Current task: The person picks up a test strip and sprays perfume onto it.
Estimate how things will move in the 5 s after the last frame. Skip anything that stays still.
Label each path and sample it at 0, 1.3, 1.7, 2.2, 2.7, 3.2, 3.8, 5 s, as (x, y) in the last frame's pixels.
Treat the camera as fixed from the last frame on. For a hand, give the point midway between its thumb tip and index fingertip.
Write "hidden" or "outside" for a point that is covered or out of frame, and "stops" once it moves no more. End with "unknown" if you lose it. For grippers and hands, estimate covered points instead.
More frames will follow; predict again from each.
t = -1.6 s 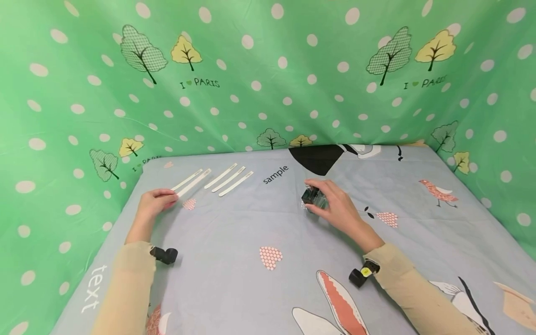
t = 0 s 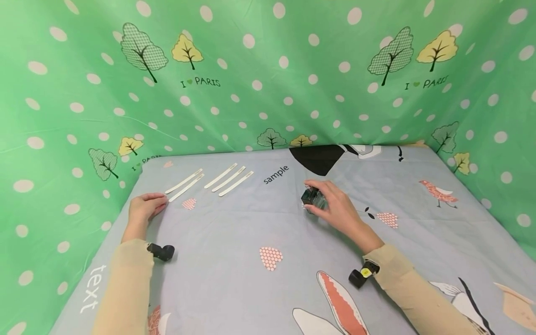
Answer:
left hand: (161, 199) (179, 190) (185, 188) (190, 186) (196, 184) (199, 186) (200, 187) (205, 182)

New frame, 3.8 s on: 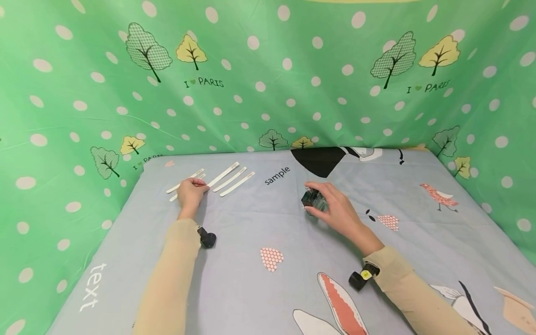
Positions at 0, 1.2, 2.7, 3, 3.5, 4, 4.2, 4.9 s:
white paper test strip: (223, 175) (227, 171) (254, 178) (256, 179) (258, 180) (256, 181) (255, 180) (235, 179)
left hand: (201, 187) (206, 182) (229, 189) (231, 191) (232, 192) (231, 192) (228, 192) (208, 194)

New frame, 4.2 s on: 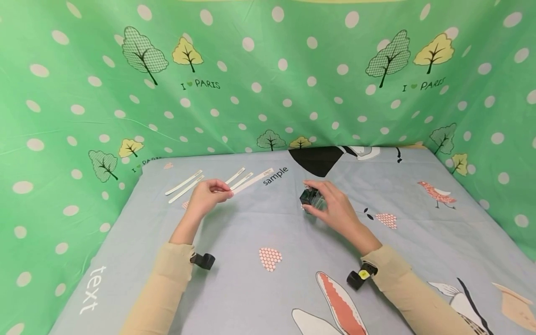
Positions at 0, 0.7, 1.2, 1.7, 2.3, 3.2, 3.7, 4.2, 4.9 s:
white paper test strip: (252, 181) (232, 180) (217, 181) (206, 182) (196, 185) (193, 192) stops
left hand: (226, 193) (206, 195) (193, 196) (183, 197) (175, 201) (170, 206) (165, 202) (166, 197) (173, 193)

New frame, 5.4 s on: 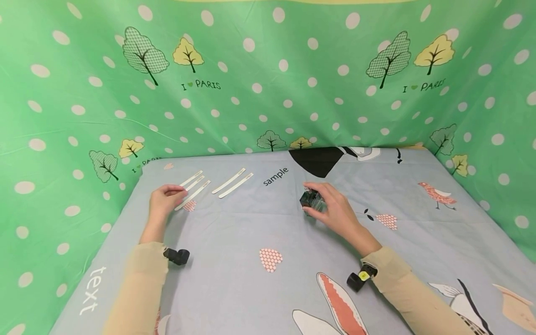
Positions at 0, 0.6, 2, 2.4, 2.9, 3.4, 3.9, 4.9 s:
white paper test strip: (229, 181) (229, 181) (229, 181) (230, 180) (231, 180) (233, 176) (239, 173) (263, 176)
left hand: (180, 192) (191, 191) (206, 191) (207, 192) (208, 191) (211, 188) (217, 186) (239, 190)

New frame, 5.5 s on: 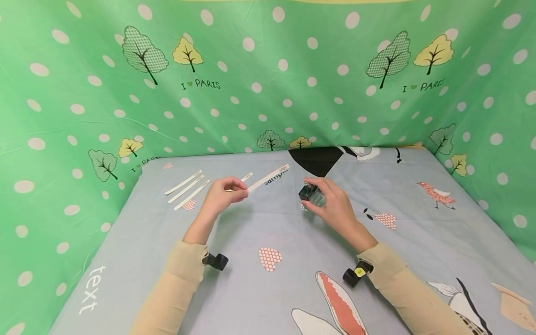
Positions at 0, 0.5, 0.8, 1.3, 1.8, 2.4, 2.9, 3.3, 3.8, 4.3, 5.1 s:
white paper test strip: (268, 178) (261, 178) (253, 178) (234, 181) (219, 184) (208, 188) (203, 193) stops
left hand: (243, 192) (236, 192) (228, 192) (210, 196) (196, 200) (187, 204) (184, 208) (182, 211) (177, 212) (175, 206) (187, 197)

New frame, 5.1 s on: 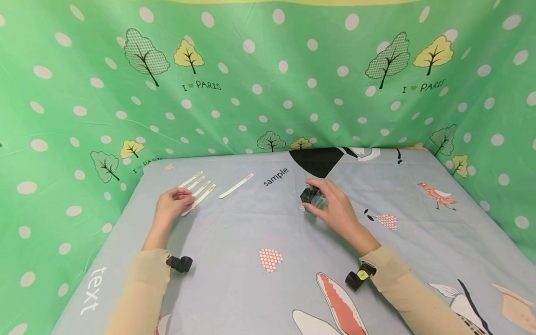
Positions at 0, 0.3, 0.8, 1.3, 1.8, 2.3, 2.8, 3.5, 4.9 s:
white paper test strip: (236, 186) (236, 186) (236, 186) (236, 186) (236, 186) (237, 186) (236, 186) (238, 185) (250, 183)
left hand: (187, 197) (193, 195) (205, 193) (212, 192) (214, 194) (215, 196) (214, 196) (215, 197) (226, 194)

